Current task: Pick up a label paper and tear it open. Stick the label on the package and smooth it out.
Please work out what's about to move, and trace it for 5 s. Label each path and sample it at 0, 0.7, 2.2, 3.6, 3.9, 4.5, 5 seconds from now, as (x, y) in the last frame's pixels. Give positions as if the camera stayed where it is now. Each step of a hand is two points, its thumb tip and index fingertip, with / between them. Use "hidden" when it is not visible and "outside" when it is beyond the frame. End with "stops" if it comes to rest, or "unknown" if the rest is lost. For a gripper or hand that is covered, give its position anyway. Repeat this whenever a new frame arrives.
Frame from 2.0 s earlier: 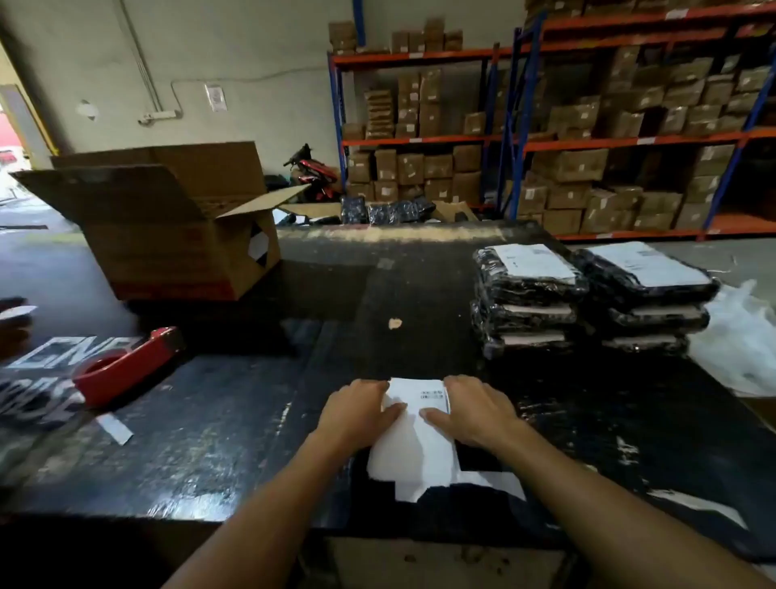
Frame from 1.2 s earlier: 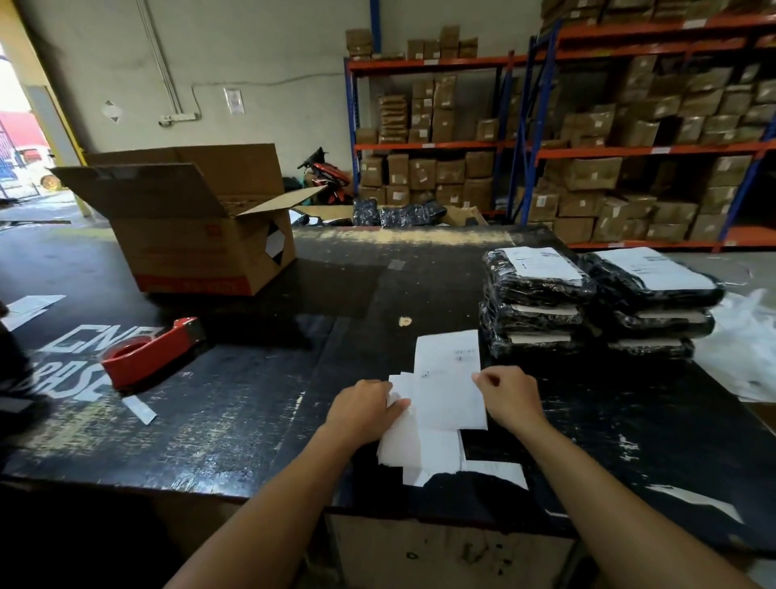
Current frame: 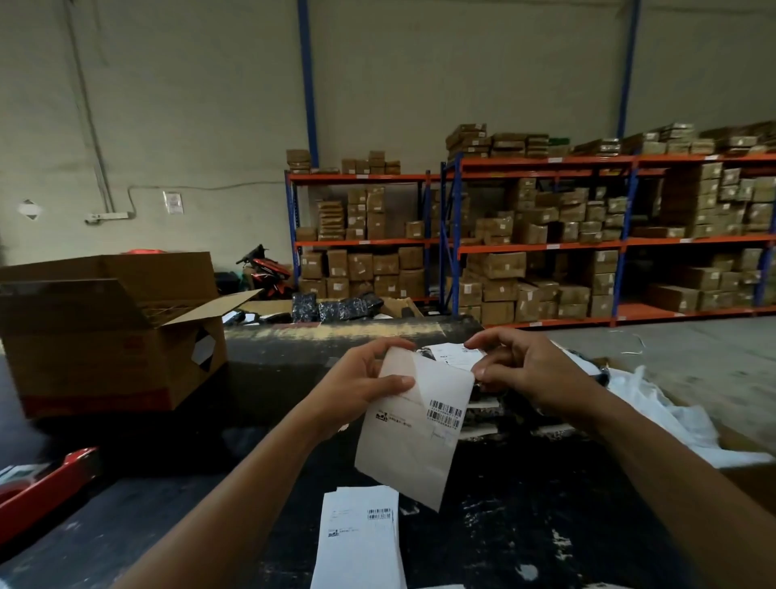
white shipping label: (413, 425) (458, 443) (304, 391) (461, 308) (467, 320) (469, 339) (462, 349)
white label backing paper: hidden hidden (483, 341) (402, 419) stops
left hand: (411, 380)/(417, 346) (447, 357)/(440, 355) (254, 396)/(248, 378) (427, 272)/(403, 263) (442, 310)/(428, 287) (448, 334)/(429, 298) (442, 346)/(427, 316)
right hand: (473, 373)/(463, 349) (442, 376)/(454, 355) (480, 328)/(484, 320) (468, 296)/(474, 276) (477, 308)/(488, 284) (480, 331)/(487, 298) (472, 343)/(476, 311)

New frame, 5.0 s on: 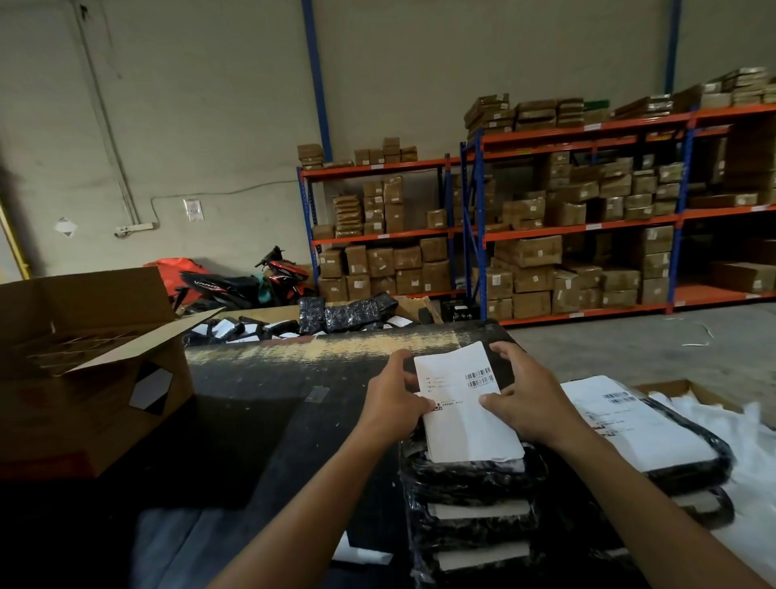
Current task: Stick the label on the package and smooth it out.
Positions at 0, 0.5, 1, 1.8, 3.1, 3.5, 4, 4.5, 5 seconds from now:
white shipping label: (466, 406) (466, 418) (467, 430) (464, 428) (465, 423) (467, 425) (474, 433) outside outside
black plastic-wrapped package: (470, 454) (470, 454) (470, 454) (470, 454) (466, 443) (468, 446) (475, 464) outside outside
left hand: (433, 402)/(412, 351) (430, 409)/(414, 358) (454, 403)/(443, 385) (430, 389)/(422, 377) (448, 447)/(425, 403) (454, 454)/(426, 404) (460, 488)/(427, 410) outside outside
right hand: (481, 397)/(487, 342) (475, 410)/(481, 362) (467, 393)/(460, 381) (457, 387)/(458, 369) (480, 443)/(480, 408) (495, 447)/(495, 410) (501, 476)/(508, 420) outside outside

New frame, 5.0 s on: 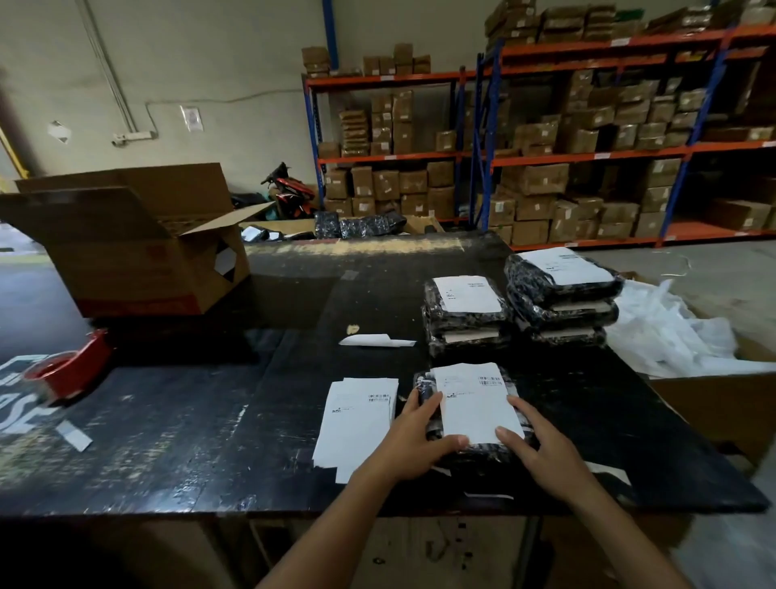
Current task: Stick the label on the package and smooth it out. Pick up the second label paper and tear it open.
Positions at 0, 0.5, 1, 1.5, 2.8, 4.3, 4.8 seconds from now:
white shipping label: (358, 423) (365, 422) (364, 425) (378, 400) (381, 350) (432, 377) (442, 393)
left hand: (466, 435)/(441, 385) (348, 406)/(328, 375) (327, 433)/(338, 410) (334, 434)/(334, 422) (362, 314)/(352, 261) (412, 307)/(414, 280) (422, 319)/(423, 301)
right hand: (494, 430)/(503, 394) (383, 391)/(388, 380) (367, 414)/(378, 403) (398, 381)/(398, 363) (427, 312)/(417, 275) (418, 313)/(422, 280) (420, 313)/(439, 289)

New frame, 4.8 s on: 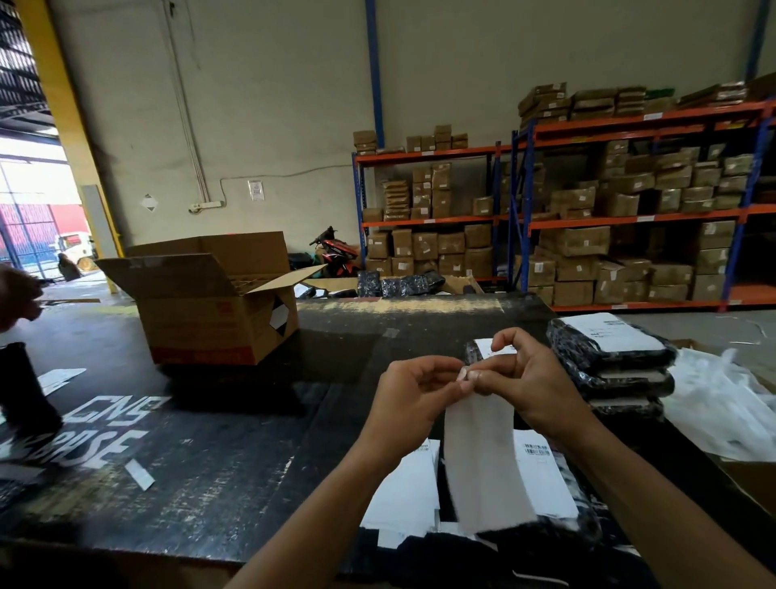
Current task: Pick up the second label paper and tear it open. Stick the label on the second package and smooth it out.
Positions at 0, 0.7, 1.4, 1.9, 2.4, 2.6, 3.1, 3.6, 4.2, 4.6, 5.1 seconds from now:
white shipping label: (485, 459) (488, 462) (445, 443) (339, 373) (295, 377) (324, 383) (389, 320) (468, 305) (510, 334) (508, 346) (509, 352)
white label backing paper: hidden hidden hidden (444, 381) (425, 396) (409, 414) (433, 431) stops
left hand: (469, 381)/(469, 364) (462, 379)/(453, 345) (432, 374)/(429, 346) (279, 373)/(268, 367) (281, 348)/(269, 342) (295, 343)/(284, 338) (366, 288)/(360, 284) (438, 291)/(423, 281) (485, 327)/(474, 307) (485, 337)/(474, 316) (487, 347)/(479, 326)
right hand: (467, 375)/(484, 353) (468, 385)/(479, 356) (449, 378)/(459, 361) (489, 370)/(501, 355) (415, 363)/(407, 350) (408, 388)/(398, 379) (380, 319)/(389, 292) (476, 298)/(484, 279) (521, 331)/(533, 309) (522, 343)/(532, 322) (522, 351)/(530, 329)

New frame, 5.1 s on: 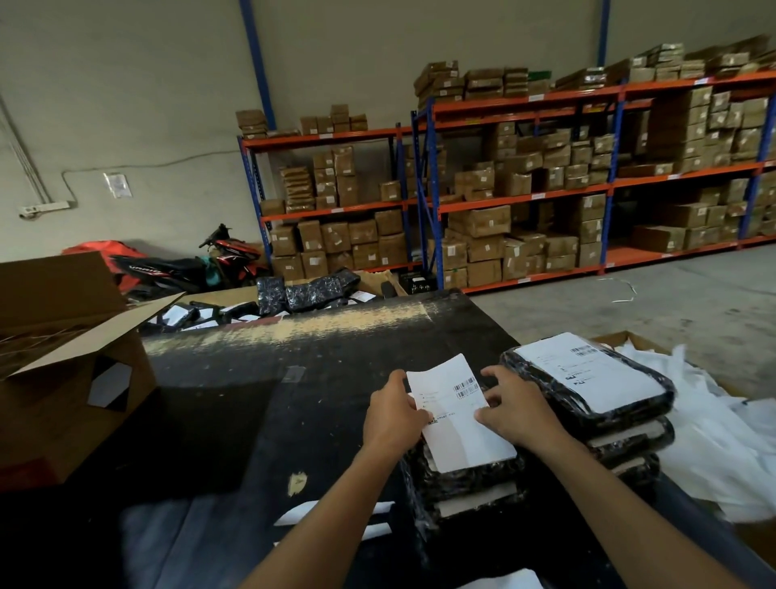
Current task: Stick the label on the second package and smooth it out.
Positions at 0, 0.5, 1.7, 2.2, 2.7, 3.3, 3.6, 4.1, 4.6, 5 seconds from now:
white shipping label: (460, 414) (459, 425) (460, 429) (462, 429) (459, 426) (458, 425) (460, 424) (461, 421) (494, 468) outside
black plastic-wrapped package: (464, 452) (464, 452) (464, 452) (464, 452) (462, 441) (461, 439) (464, 439) (470, 431) (511, 495) outside
left hand: (427, 412)/(412, 377) (428, 398)/(403, 360) (416, 396)/(410, 384) (415, 399)/(406, 386) (437, 424)/(418, 391) (433, 459)/(423, 410) (459, 470)/(424, 406) (461, 477)/(422, 415) (484, 555)/(450, 459) outside
right hand: (478, 413)/(482, 372) (470, 398)/(461, 377) (455, 395)/(456, 378) (456, 384)/(459, 375) (458, 402)/(463, 380) (483, 434)/(479, 401) (492, 455)/(483, 414) (490, 455)/(483, 415) (539, 531)/(527, 468) outside

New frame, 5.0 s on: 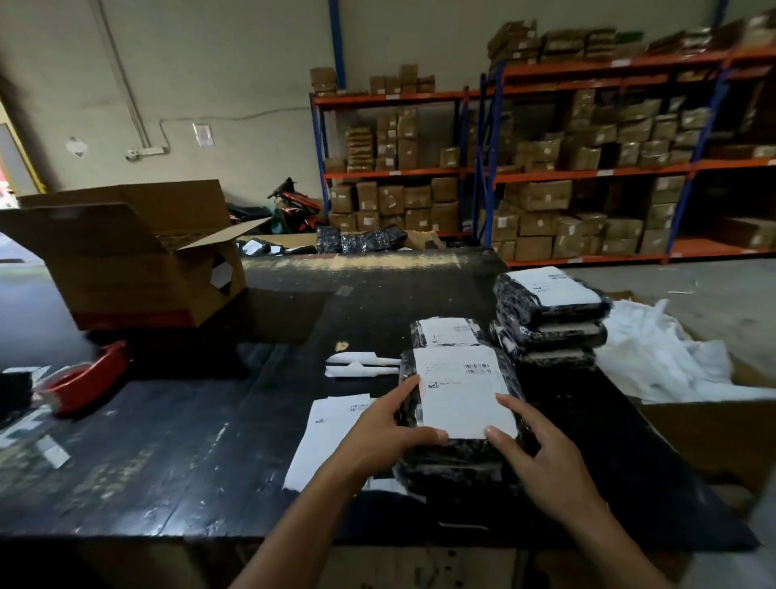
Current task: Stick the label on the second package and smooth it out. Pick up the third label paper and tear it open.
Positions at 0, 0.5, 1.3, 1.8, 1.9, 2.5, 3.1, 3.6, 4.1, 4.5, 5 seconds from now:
white shipping label: (463, 391) (459, 408) (417, 408) stops
black plastic-wrapped package: (463, 408) (459, 426) (404, 423) stops
white shipping label: (325, 437) (325, 437) (348, 444) (368, 445) (369, 445) (359, 389) (357, 354) (360, 371) (365, 385) (407, 423) (413, 450)
left hand: (445, 438)/(431, 381) (441, 446)/(425, 384) (309, 436)/(306, 401) (313, 451)/(310, 446) (312, 451)/(311, 444) (306, 405)/(312, 415) (300, 311)/(312, 299) (313, 325)/(324, 308) (328, 336)/(327, 295) (336, 328)/(346, 311) (337, 355)/(342, 323)
right hand: (485, 431)/(487, 396) (483, 441)/(488, 404) (329, 421)/(328, 401) (354, 441)/(369, 431) (355, 439)/(363, 434) (339, 396)/(339, 407) (358, 310)/(356, 295) (357, 332)/(350, 310) (338, 346)/(346, 323) (329, 349)/(336, 325) (334, 369)/(343, 341)

